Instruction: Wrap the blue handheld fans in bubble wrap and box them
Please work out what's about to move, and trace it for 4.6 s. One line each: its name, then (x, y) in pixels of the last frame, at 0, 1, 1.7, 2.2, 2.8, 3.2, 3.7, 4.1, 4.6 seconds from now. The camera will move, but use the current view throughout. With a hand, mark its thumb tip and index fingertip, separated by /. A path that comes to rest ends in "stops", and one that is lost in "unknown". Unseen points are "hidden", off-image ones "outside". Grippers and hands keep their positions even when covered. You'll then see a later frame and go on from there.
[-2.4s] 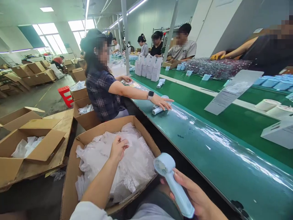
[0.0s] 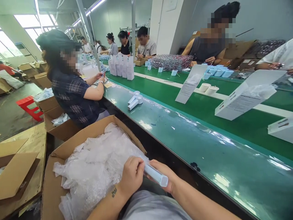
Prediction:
white product box: hidden hidden outside outside (187, 75) (183, 75) (181, 80) stops
blue handheld fan: (152, 172) (239, 160) hidden outside hidden hidden hidden hidden hidden
blue handheld fan: (135, 103) (135, 103) (135, 103) (135, 103) (135, 103) (135, 103) (136, 101) (147, 111) (144, 154)
bubble wrap bag: (139, 160) (237, 159) hidden outside hidden hidden hidden hidden hidden
left hand: (140, 161)/(142, 164) (250, 139)/(217, 125) unknown

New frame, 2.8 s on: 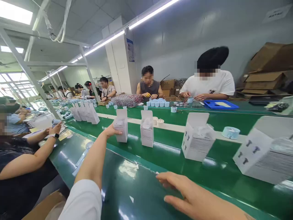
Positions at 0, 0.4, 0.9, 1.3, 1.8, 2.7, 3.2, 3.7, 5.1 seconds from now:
blue handheld fan: (84, 162) (84, 162) (85, 159) (90, 179) outside outside outside outside outside
left hand: (123, 134)/(123, 126) (125, 128)/(123, 121) (88, 166)/(84, 160) (94, 186)/(95, 190) outside outside outside outside outside
right hand: (169, 198)/(157, 180) (164, 189)/(159, 184) outside (91, 211)/(98, 203) outside outside outside outside outside/(139, 189)

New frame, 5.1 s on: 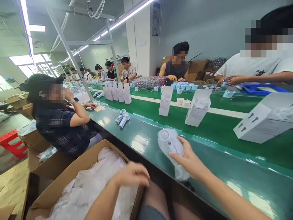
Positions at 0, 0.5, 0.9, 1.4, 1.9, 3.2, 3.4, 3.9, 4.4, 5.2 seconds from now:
blue handheld fan: (173, 153) (182, 148) (185, 149) stops
blue handheld fan: (124, 120) (127, 122) (143, 166) (150, 179) (147, 186) (148, 203) (150, 205) (153, 204) (155, 208) (163, 203)
bubble wrap bag: (173, 154) (182, 148) (185, 149) stops
bubble wrap bag: hidden hidden hidden hidden (133, 191) (132, 178) (134, 179) (135, 181) (138, 195) (162, 203)
left hand: (147, 173)/(146, 172) (129, 125)/(128, 129) (132, 180)/(132, 181) (128, 177)/(127, 183) (140, 197)/(135, 198) (132, 179)/(133, 184) (134, 191)/(136, 183) (133, 189)/(137, 192) (147, 202)/(142, 203) (160, 201)/(150, 193)
right hand: (171, 153)/(176, 139) (180, 157)/(187, 148) (135, 165)/(138, 168) (145, 175)/(144, 176) (148, 184)/(143, 180) (147, 208)/(141, 190) (149, 212)/(140, 195) (151, 205)/(144, 185) (146, 190)/(148, 195) (167, 175)/(160, 192)

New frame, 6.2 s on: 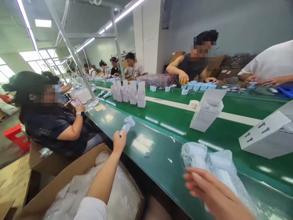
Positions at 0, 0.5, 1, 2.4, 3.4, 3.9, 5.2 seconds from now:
blue handheld fan: (126, 126) (152, 193) outside outside outside outside (145, 136)
bubble wrap bag: hidden hidden hidden (123, 210) (120, 201) outside (157, 135)
left hand: (126, 132)/(124, 137) (118, 182)/(117, 184) (119, 178)/(118, 176) (126, 196)/(127, 198) outside outside (154, 138)/(142, 123)
right hand: (180, 171)/(174, 167) (144, 188)/(145, 187) (150, 216)/(150, 208) outside outside outside (148, 125)/(147, 128)

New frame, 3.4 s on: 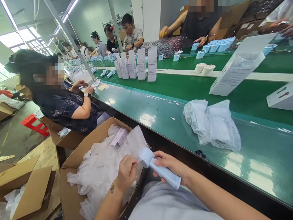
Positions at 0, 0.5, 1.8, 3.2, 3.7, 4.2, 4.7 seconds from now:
white product box: (152, 64) (152, 64) (152, 64) (188, 70) (193, 68) (194, 67) (210, 55)
blue handheld fan: (158, 167) (162, 170) (157, 93) (190, 57) (191, 63) (193, 65) hidden
bubble wrap bag: (136, 144) (155, 164) (165, 86) (195, 53) (196, 59) (197, 62) (211, 51)
left hand: (137, 164)/(139, 167) (153, 155)/(150, 159) (160, 96)/(148, 87) (188, 48)/(194, 49) (182, 69)/(190, 61) (170, 114)/(171, 113) (227, 156)/(221, 124)
right hand: (153, 163)/(152, 158) (158, 160)/(158, 162) (155, 81)/(154, 87) (187, 74)/(192, 61) (191, 70)/(192, 59) (195, 68)/(199, 51) (202, 108)/(195, 98)

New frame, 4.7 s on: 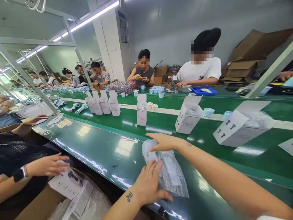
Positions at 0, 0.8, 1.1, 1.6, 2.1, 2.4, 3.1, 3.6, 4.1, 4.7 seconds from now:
white product box: (114, 103) (114, 103) (114, 103) (117, 111) (123, 112) (125, 113) (126, 112) stops
blue handheld fan: (151, 156) (108, 136) (94, 116) (113, 97) (125, 107) (126, 110) (127, 109) hidden hidden hidden
blue handheld fan: (173, 173) (173, 173) (173, 173) (173, 173) (173, 173) (173, 173) (173, 173) (173, 173) (167, 164) (116, 142)
bubble wrap bag: (151, 156) (108, 136) (94, 116) (113, 97) (125, 107) (126, 110) (127, 109) hidden hidden hidden
bubble wrap bag: (173, 173) (173, 173) (173, 173) (173, 173) (173, 173) (173, 173) (173, 173) (173, 173) (168, 165) (116, 142)
left hand: (177, 209)/(166, 166) (98, 133)/(97, 132) (84, 111)/(82, 113) (104, 98)/(102, 95) (121, 100)/(125, 100) (124, 106)/(127, 104) (126, 110)/(128, 107) (117, 113)/(121, 112) (184, 209)/(184, 187) (110, 147)/(109, 147)
right hand: (150, 152)/(146, 138) (109, 123)/(113, 120) (117, 108)/(118, 96) (120, 113)/(122, 103) (125, 116)/(127, 106) (125, 116)/(128, 106) (126, 112)/(126, 102) (131, 113)/(130, 105) (161, 162)/(159, 146) (124, 119)/(125, 120)

